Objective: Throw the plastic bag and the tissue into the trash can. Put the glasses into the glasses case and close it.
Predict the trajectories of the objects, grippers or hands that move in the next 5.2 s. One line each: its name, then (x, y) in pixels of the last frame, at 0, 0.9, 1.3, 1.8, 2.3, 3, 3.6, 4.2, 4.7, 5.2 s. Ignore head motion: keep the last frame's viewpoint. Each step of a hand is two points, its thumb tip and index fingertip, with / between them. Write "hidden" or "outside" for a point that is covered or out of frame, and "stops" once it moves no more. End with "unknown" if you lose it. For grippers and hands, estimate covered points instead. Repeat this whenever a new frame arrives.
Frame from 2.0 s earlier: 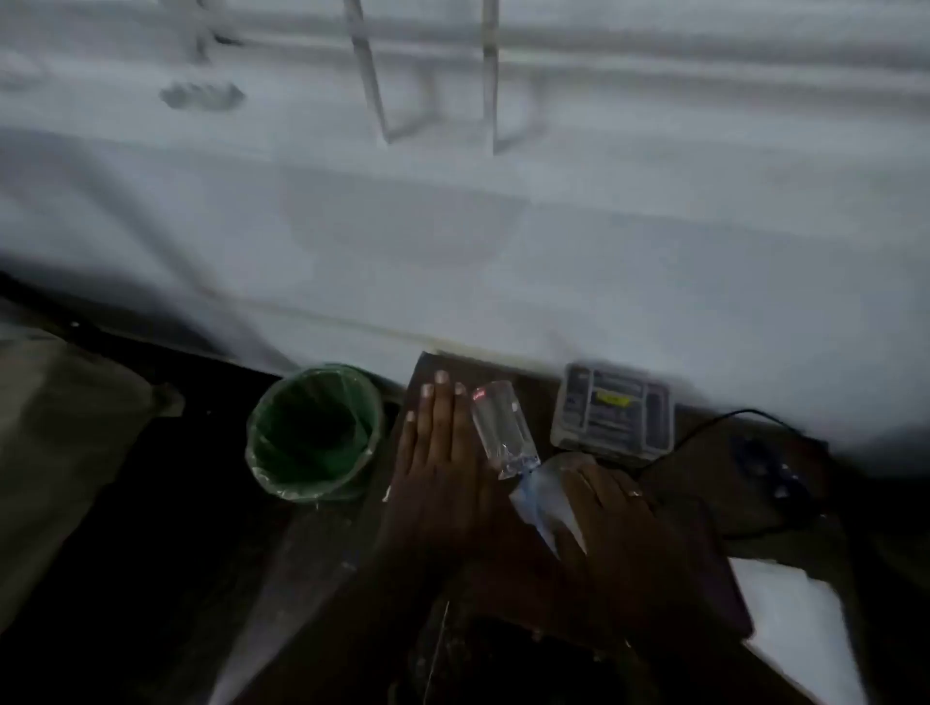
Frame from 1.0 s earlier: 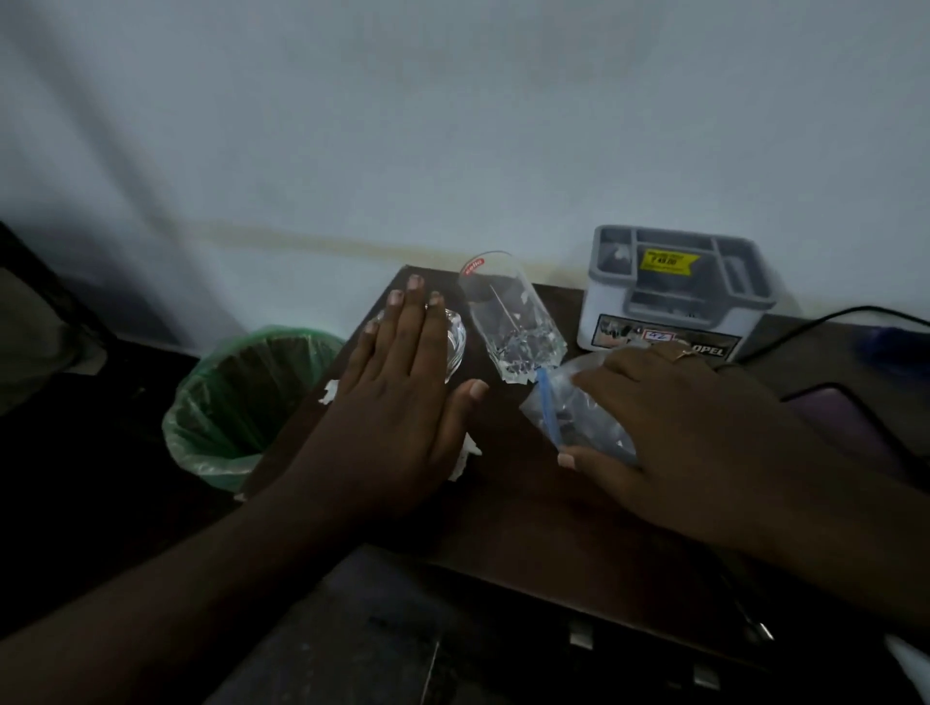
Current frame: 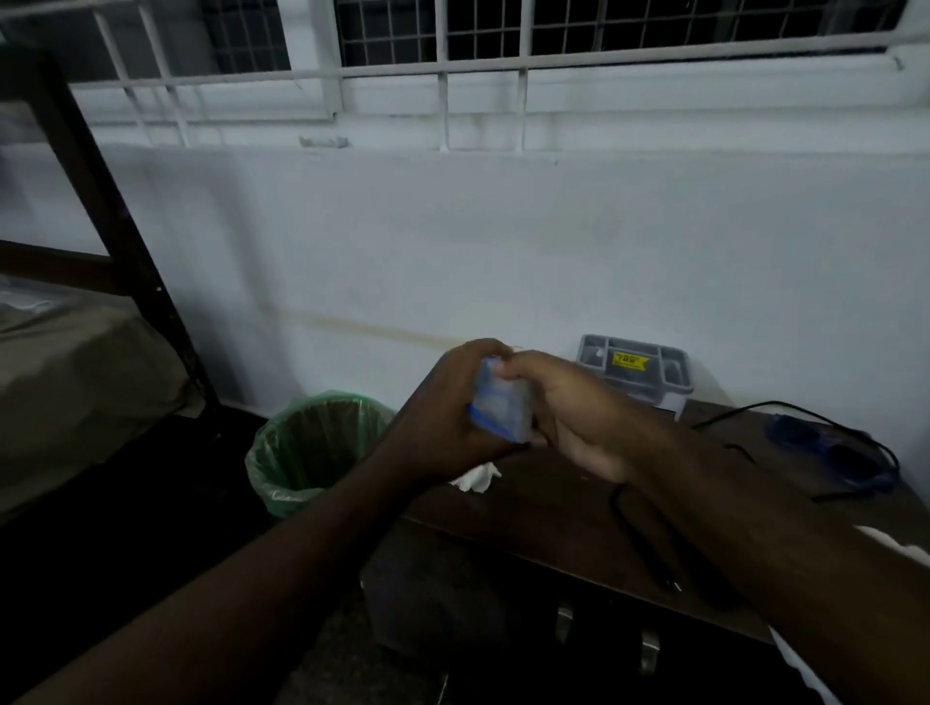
clear plastic zip bag with blue seal: (501, 400) (338, 368) (340, 374) (341, 381) (338, 385) (299, 419) hidden hidden hidden hidden
crumpled white tissue: (475, 477) (435, 457) (453, 449) (459, 450) (408, 436) (352, 421) (327, 479) stops
purple glasses case: (742, 501) (742, 501) (742, 501) (742, 501) (742, 501) hidden hidden hidden (739, 522) (735, 525)
left hand: (533, 426)/(514, 350) (366, 367)/(340, 357) (366, 376)/(340, 365) (368, 384)/(343, 371) (362, 391)/(339, 380) (312, 396)/(315, 408) (316, 384)/(330, 396) (543, 392)/(563, 395) (645, 457)/(652, 459) (669, 473)/(675, 475)
right hand: (494, 368)/(478, 374) (412, 456)/(423, 436) (432, 451)/(449, 430) (438, 449)/(451, 447) (431, 442)/(451, 473) (334, 376)/(308, 400) (333, 348)/(340, 387) (554, 355)/(530, 391) (727, 456)/(741, 443) (762, 497)/(762, 483)

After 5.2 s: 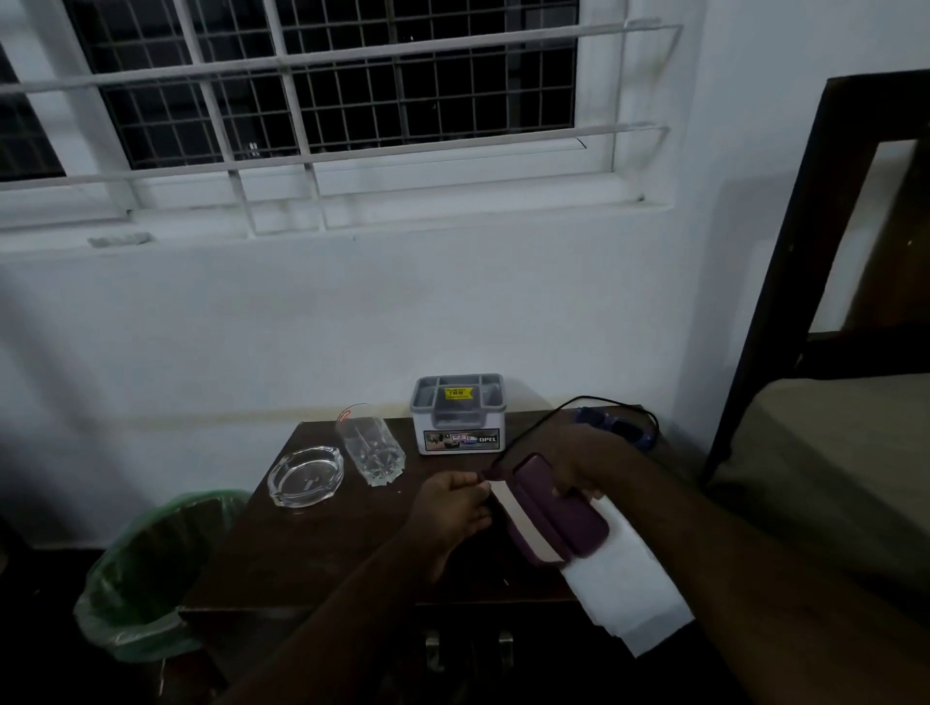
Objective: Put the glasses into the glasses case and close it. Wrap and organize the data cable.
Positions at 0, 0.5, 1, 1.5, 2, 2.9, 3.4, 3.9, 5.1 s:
purple glasses case: (549, 512) (480, 471) (458, 472) (448, 472) (435, 473) (459, 482) (556, 443) (642, 425) (612, 421)
blue glasses: (615, 426) (605, 425) (595, 424) (454, 469) (441, 483) hidden hidden hidden hidden
black data cable: (559, 408) (559, 408) (559, 408) (559, 408) (559, 408) (559, 408) (559, 408) (544, 436) (536, 371)
left hand: (490, 486)/(496, 485) (431, 456)/(452, 453) (407, 461)/(431, 454) (399, 466)/(427, 458) (398, 467)/(424, 460) (419, 469)/(417, 463) (486, 483)/(481, 477) (503, 470)/(513, 468) (514, 352)/(526, 344)
right hand: (562, 483)/(564, 470) (529, 382)/(548, 403) (608, 426)/(613, 423) (468, 465)/(462, 458) (455, 477)/(449, 467) (463, 479)/(475, 449) (552, 471)/(572, 446) (615, 441)/(662, 417) (588, 439)/(631, 417)

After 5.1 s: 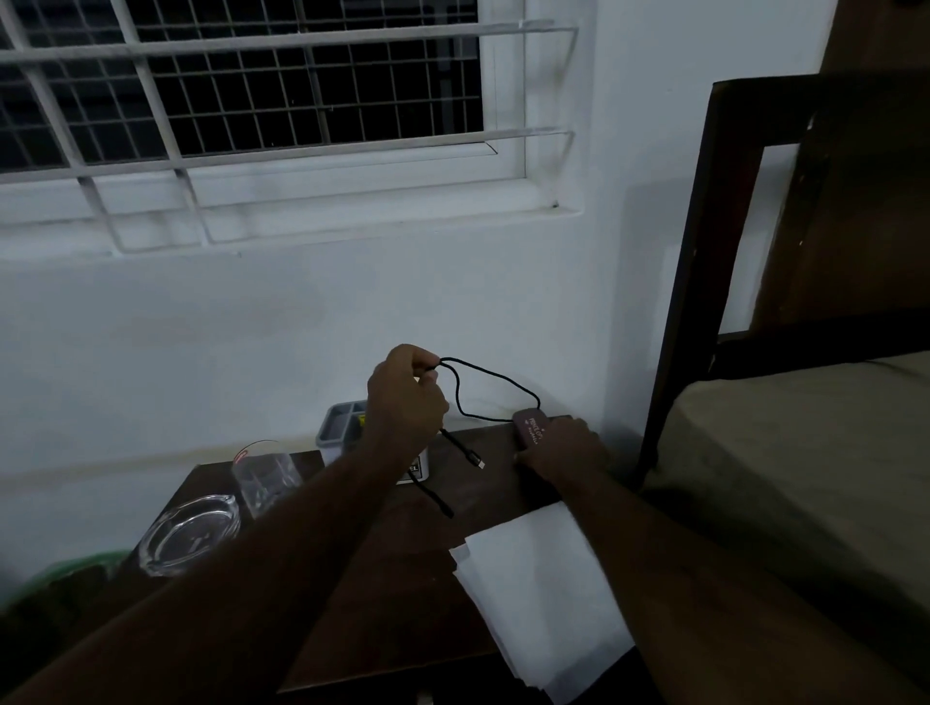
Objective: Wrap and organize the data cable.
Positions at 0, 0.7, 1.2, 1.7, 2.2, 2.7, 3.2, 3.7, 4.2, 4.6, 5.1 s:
black data cable: (456, 390) (420, 342) (351, 344) (334, 390) (302, 339) (207, 384) (246, 369) (78, 350) (189, 461) (132, 424) (140, 528)
left hand: (422, 374)/(433, 364) (384, 310)/(381, 298) (286, 383)/(276, 373) (233, 364)/(241, 358) (220, 271)/(225, 281) (108, 221)/(129, 215) (168, 356)/(174, 405) outside (189, 461)/(207, 491) (16, 380)/(32, 393) (154, 502)/(191, 529)
right hand: (513, 459)/(558, 431) (436, 368)/(460, 321) (430, 312)/(420, 313) (368, 290)/(374, 268) (279, 321)/(278, 301) (190, 391)/(187, 416) (288, 306)/(294, 338) (176, 525)/(213, 515) (236, 368)/(256, 409) (221, 439)/(219, 490) (189, 434)/(174, 483)

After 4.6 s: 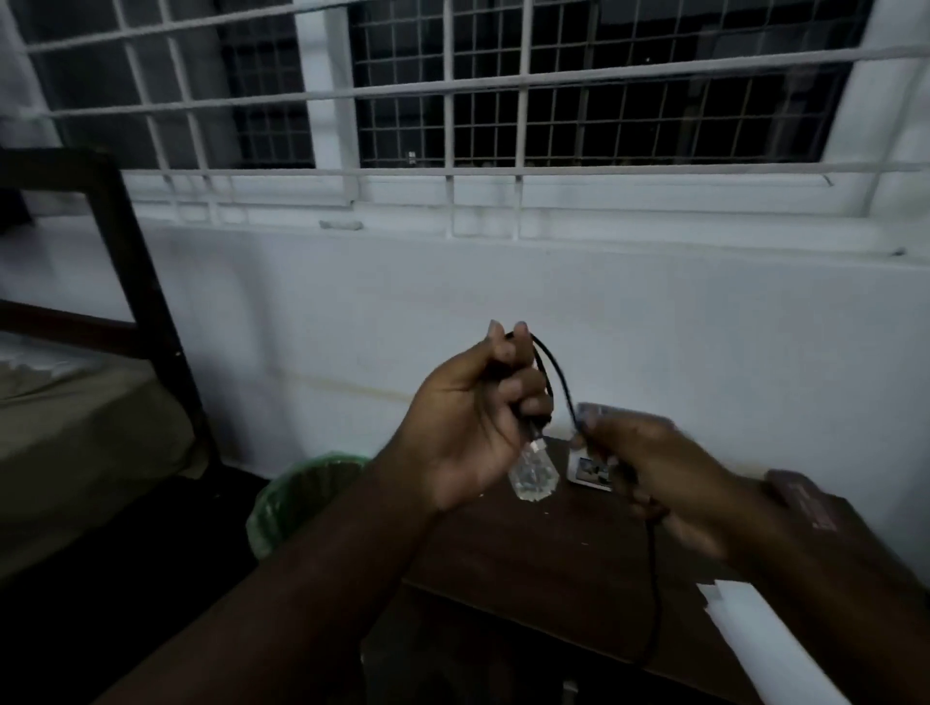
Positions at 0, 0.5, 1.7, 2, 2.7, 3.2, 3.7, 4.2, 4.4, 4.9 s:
black data cable: (545, 378) (526, 458) (558, 531) (553, 531) (550, 516) (551, 485) (543, 485) (560, 503) (556, 503) (553, 492)
left hand: (510, 327)/(525, 339) (524, 440)/(542, 471) (559, 458)/(561, 523) (557, 489)/(547, 514) (561, 497)/(569, 517) (549, 443)/(561, 453) (531, 435)/(555, 452) (557, 452)/(568, 488) (552, 445)/(563, 481) (550, 443)/(555, 490)
right hand: (586, 408)/(575, 448) (601, 399)/(579, 433) (573, 467)/(546, 465) (567, 484)/(524, 467) (566, 514)/(543, 474) (580, 468)/(576, 433) (565, 457)/(552, 461) (592, 433)/(581, 432) (567, 483)/(545, 488) (554, 487)/(546, 482)

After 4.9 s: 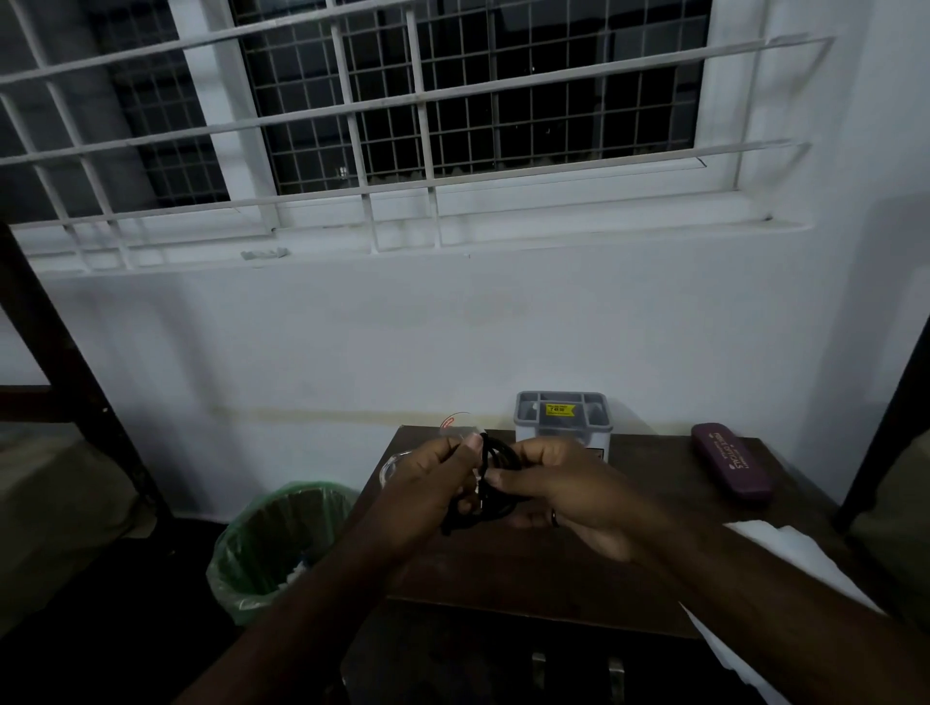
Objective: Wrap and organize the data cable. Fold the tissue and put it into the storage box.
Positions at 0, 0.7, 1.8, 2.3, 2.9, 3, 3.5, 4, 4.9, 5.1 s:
black data cable: (484, 480) (477, 474) (672, 476) (676, 459) (665, 437) (667, 428) (668, 453) stops
grey storage box with yellow label: (562, 419) (562, 419) (562, 419) (562, 419) (562, 419) (562, 419) (568, 430) (562, 474) (559, 486) (559, 486)
stack of flat white tissues: (777, 599) (777, 599) (777, 599) (777, 599) (777, 599) (777, 599) (777, 599) (777, 599) (750, 560) (747, 559)
left hand: (476, 435)/(484, 477) (471, 437)/(468, 470) (636, 506)/(650, 504) (669, 499)/(650, 471) (672, 483)/(666, 461) (668, 460)/(670, 451) (597, 446)/(584, 423) (596, 490)/(580, 464) (739, 615)/(734, 583) (721, 610)/(736, 584)
right hand: (486, 475)/(480, 472) (490, 480)/(490, 471) (679, 503)/(678, 498) (693, 474)/(685, 463) (663, 474)/(672, 437) (672, 464)/(666, 446) (638, 463)/(623, 421) (627, 508)/(608, 481) (769, 515)/(760, 497) (762, 509)/(788, 503)

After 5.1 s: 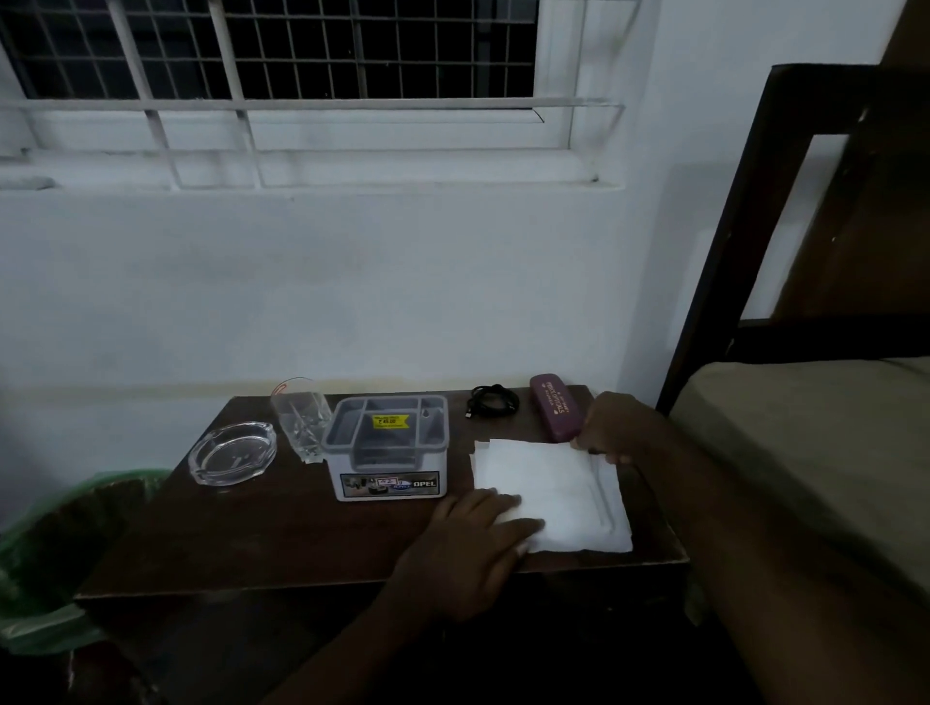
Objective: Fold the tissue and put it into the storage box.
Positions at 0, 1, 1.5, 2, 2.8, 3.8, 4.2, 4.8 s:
left hand: (522, 544)/(541, 518) (523, 543)/(527, 502) (523, 546)/(509, 476) (522, 547)/(511, 504) (520, 549)/(503, 506) (518, 547)/(501, 510) (519, 547)/(501, 511) (520, 545)/(503, 518)
right hand: (573, 448)/(593, 440) (552, 465)/(559, 458) (577, 509)/(556, 501) (543, 483)/(536, 465) (539, 486)/(543, 467) (500, 470)/(546, 467) (515, 438)/(546, 447) (536, 502)/(547, 501)

